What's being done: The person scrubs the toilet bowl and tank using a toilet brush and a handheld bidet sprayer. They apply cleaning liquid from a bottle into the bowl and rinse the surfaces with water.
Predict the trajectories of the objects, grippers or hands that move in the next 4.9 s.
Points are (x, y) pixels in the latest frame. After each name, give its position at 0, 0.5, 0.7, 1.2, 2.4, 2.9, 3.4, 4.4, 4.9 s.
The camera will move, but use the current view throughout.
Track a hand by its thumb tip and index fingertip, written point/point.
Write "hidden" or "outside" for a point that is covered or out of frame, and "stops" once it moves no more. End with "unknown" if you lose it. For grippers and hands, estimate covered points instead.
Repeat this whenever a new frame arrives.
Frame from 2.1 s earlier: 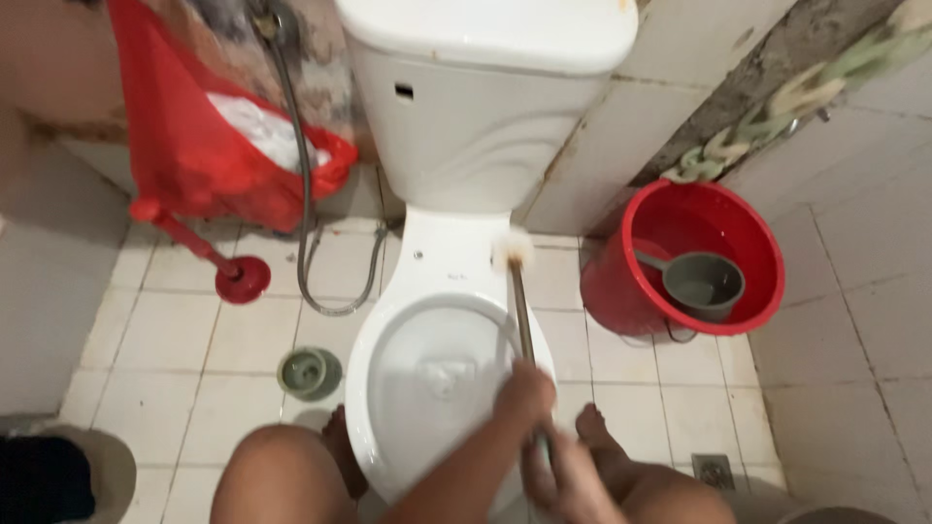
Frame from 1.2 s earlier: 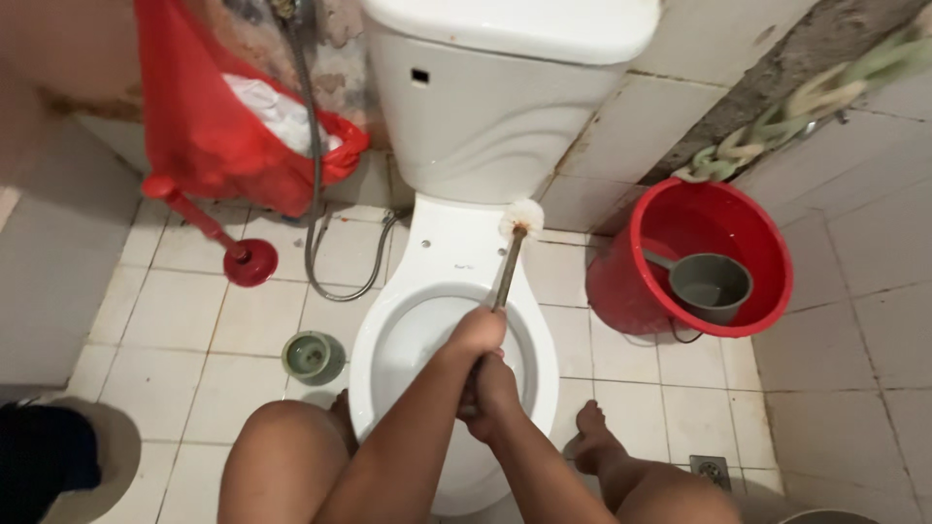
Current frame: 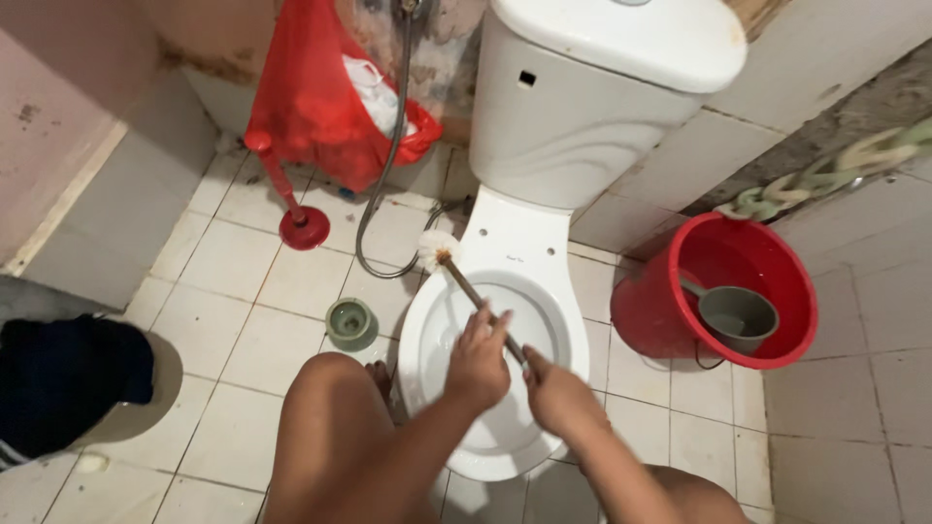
toilet brush with white bristles and long handle: (469, 291) (517, 201) (550, 244) (532, 199) (628, 232) (612, 214) (531, 165) (696, 194) (624, 228)
left hand: (497, 354)/(498, 312) (539, 239)/(544, 248) (560, 256)/(566, 269) (550, 211)/(556, 226) (643, 254)/(657, 273) (640, 210)/(654, 226) (556, 187)/(568, 199) (723, 211)/(726, 229) (636, 247)/(645, 260)
right hand: (529, 374)/(530, 351) (573, 321)/(567, 308) (582, 319)/(572, 317) (591, 290)/(579, 282) (700, 351)/(696, 327) (677, 326)/(677, 309) (604, 261)/(602, 245) (770, 338)/(770, 311) (671, 326)/(674, 304)

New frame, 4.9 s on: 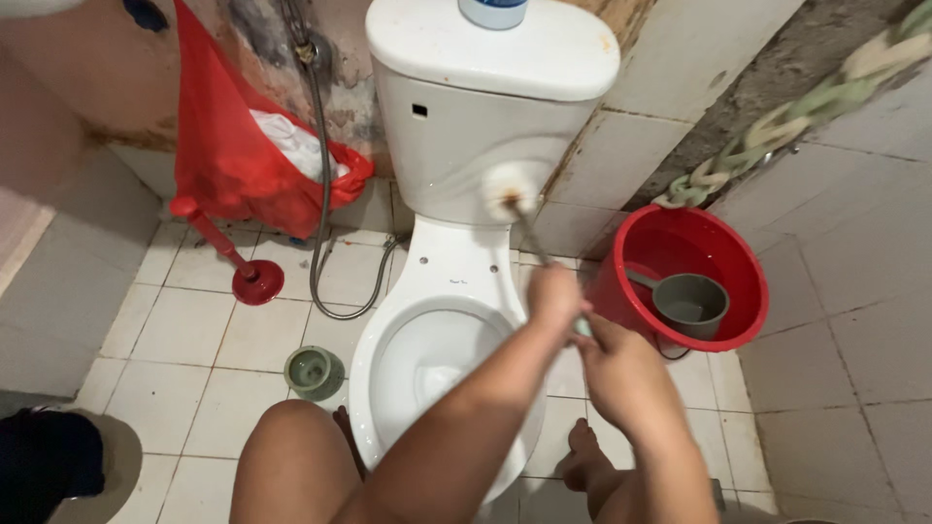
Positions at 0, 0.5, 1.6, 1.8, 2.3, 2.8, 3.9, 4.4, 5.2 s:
toilet brush with white bristles and long handle: (534, 246) (520, 268) (446, 289) (418, 297) (516, 310) (554, 378) (494, 328) (442, 362) (457, 359)
left hand: (556, 261)/(569, 272) (539, 290)/(551, 297) (482, 314)/(486, 325) (437, 321)/(445, 330) (511, 362)/(482, 351) (298, 372)/(289, 376) (286, 344)/(287, 352) (290, 343)/(292, 351) (294, 343)/(295, 352)
right hand: (581, 337)/(585, 313) (558, 329)/(557, 315) (500, 367)/(493, 352) (456, 359)/(460, 342) (543, 381)/(550, 369) (602, 481)/(597, 436) (531, 418)/(526, 375) (511, 435)/(499, 391) (523, 456)/(514, 395)

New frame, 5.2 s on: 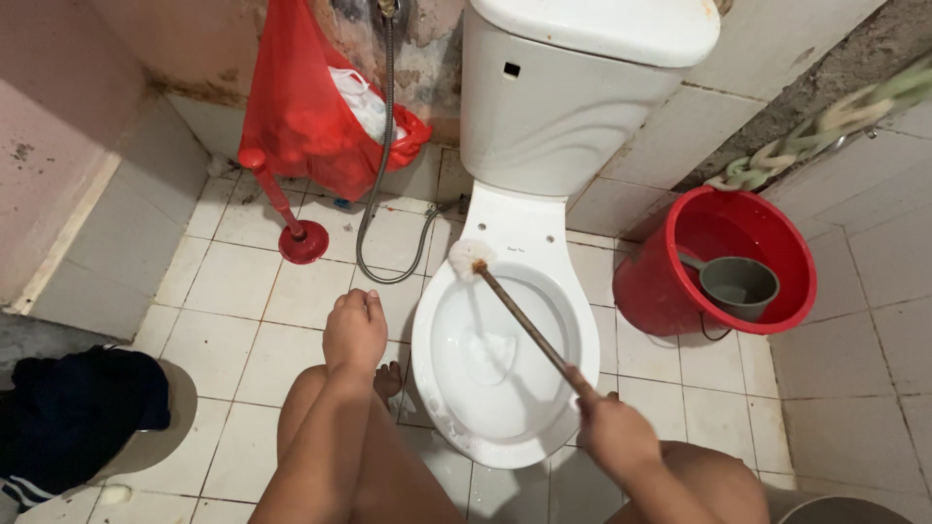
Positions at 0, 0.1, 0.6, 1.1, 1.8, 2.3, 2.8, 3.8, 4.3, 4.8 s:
toilet brush with white bristles and long handle: (523, 320) (559, 302) (582, 286) (534, 271) (573, 269) (568, 298) (721, 238) (727, 48) (619, 43) (674, 16)
white cleaner bottle with blue cap: hidden hidden hidden hidden outside outside outside (487, 192) (512, 214) (526, 181)
left hand: (370, 292)/(368, 302) (371, 291)/(369, 303) (370, 292)/(367, 303) (376, 290)/(371, 303) (422, 293)/(406, 283) outside outside (511, 117)/(500, 131) (539, 182)/(516, 177) (549, 168)/(494, 149)
right hand: (590, 415)/(579, 358) (596, 399)/(594, 355) (594, 354)/(594, 324) (563, 338)/(558, 307) (607, 346)/(605, 311) (640, 306)/(639, 284) (744, 281)/(744, 257) (826, 156)/(822, 107) (732, 128)/(707, 96) (786, 111)/(753, 66)

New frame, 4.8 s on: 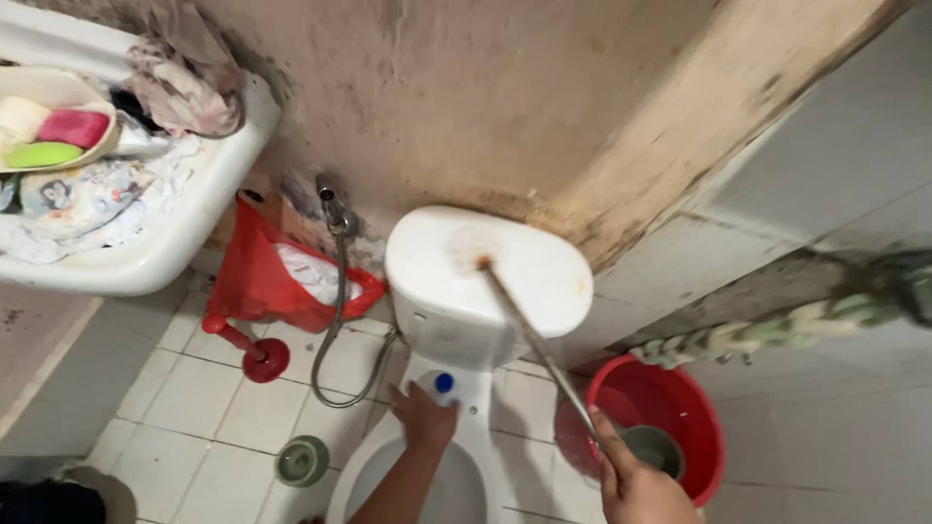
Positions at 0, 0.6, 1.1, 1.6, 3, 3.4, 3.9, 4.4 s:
toilet brush with white bristles and long handle: (533, 338) (466, 320) (499, 358) (612, 372) (560, 378) (497, 305) (473, 281) (514, 250)
white cleaner bottle with blue cap: (440, 392) (436, 415) stops
left hand: (453, 393)/(410, 369) (435, 430)/(417, 382) (438, 418)/(429, 365) (449, 434)/(434, 379) (416, 448)/(399, 398) (411, 459)/(392, 408) (367, 465)/(344, 416) (346, 473)/(323, 426)
right hand: (598, 454)/(585, 398) (545, 419)/(528, 372) (590, 467)/(572, 416) (659, 502)/(658, 456) (618, 514)/(615, 462) (550, 394)/(542, 363) (539, 368)/(521, 329) (604, 304)/(585, 283)

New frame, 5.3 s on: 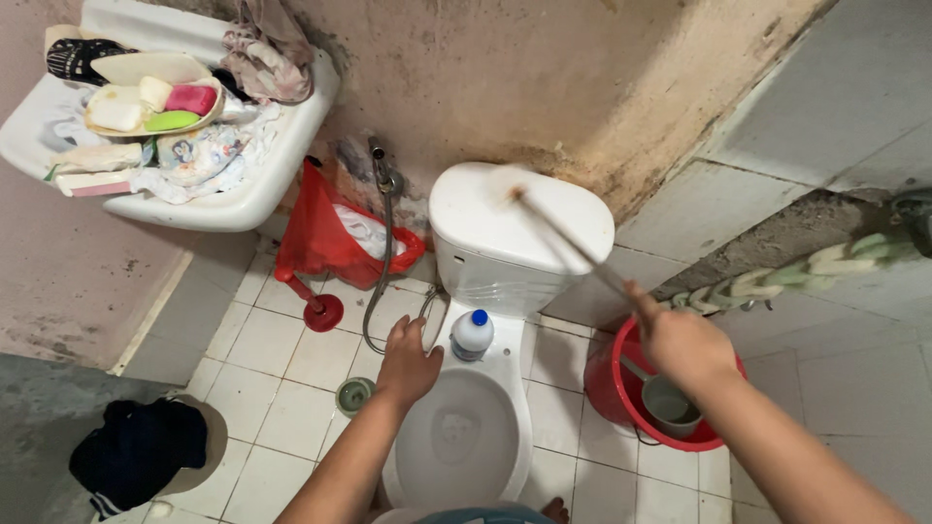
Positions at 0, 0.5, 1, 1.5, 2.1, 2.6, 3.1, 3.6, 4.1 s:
toilet brush with white bristles and long handle: (572, 245) (594, 256) (577, 274) (573, 285) (630, 330) (610, 331) (534, 288) (518, 308) (475, 277)
left hand: (439, 348)/(420, 318) (444, 361)/(421, 331) (446, 364)/(423, 333) (443, 352)/(424, 322) (463, 353)/(447, 323) (457, 346)/(451, 328) (545, 311)/(527, 303) (529, 348)/(513, 338) (483, 314)/(469, 306)
right hand: (636, 322)/(626, 279) (640, 336)/(637, 303) (607, 370)/(611, 331) (600, 384)/(608, 338) (664, 428)/(669, 387) (643, 441)/(649, 398) (555, 378)/(538, 390) (541, 412)/(523, 441) (496, 361)/(486, 396)

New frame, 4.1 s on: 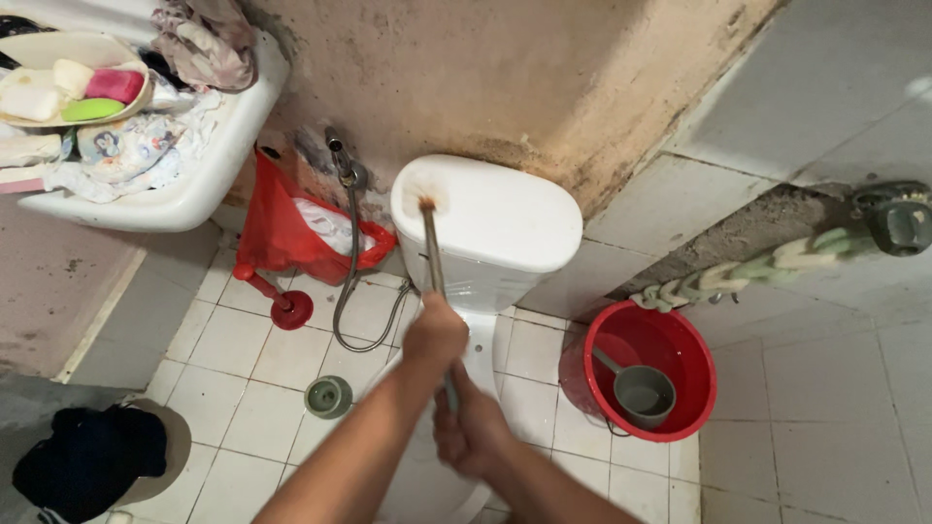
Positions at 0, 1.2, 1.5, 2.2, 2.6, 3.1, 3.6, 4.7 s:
toilet brush with white bristles and long handle: (437, 277) (436, 255) (539, 300) (559, 330) (527, 320) (447, 293) (468, 337) (498, 390)
left hand: (446, 314)/(433, 306) (447, 300)/(434, 289) (542, 333)/(528, 324) (564, 362)/(547, 355) (525, 362)/(510, 341) (470, 347)/(455, 333) (503, 361)/(491, 360) (426, 404)/(394, 373)
right hand: (459, 364)/(448, 401) (456, 351)/(449, 380) (537, 400)/(519, 424) (551, 419)/(531, 450) (520, 418)/(507, 452) (480, 408)/(483, 447) (536, 423)/(541, 453) (516, 457)/(521, 433)

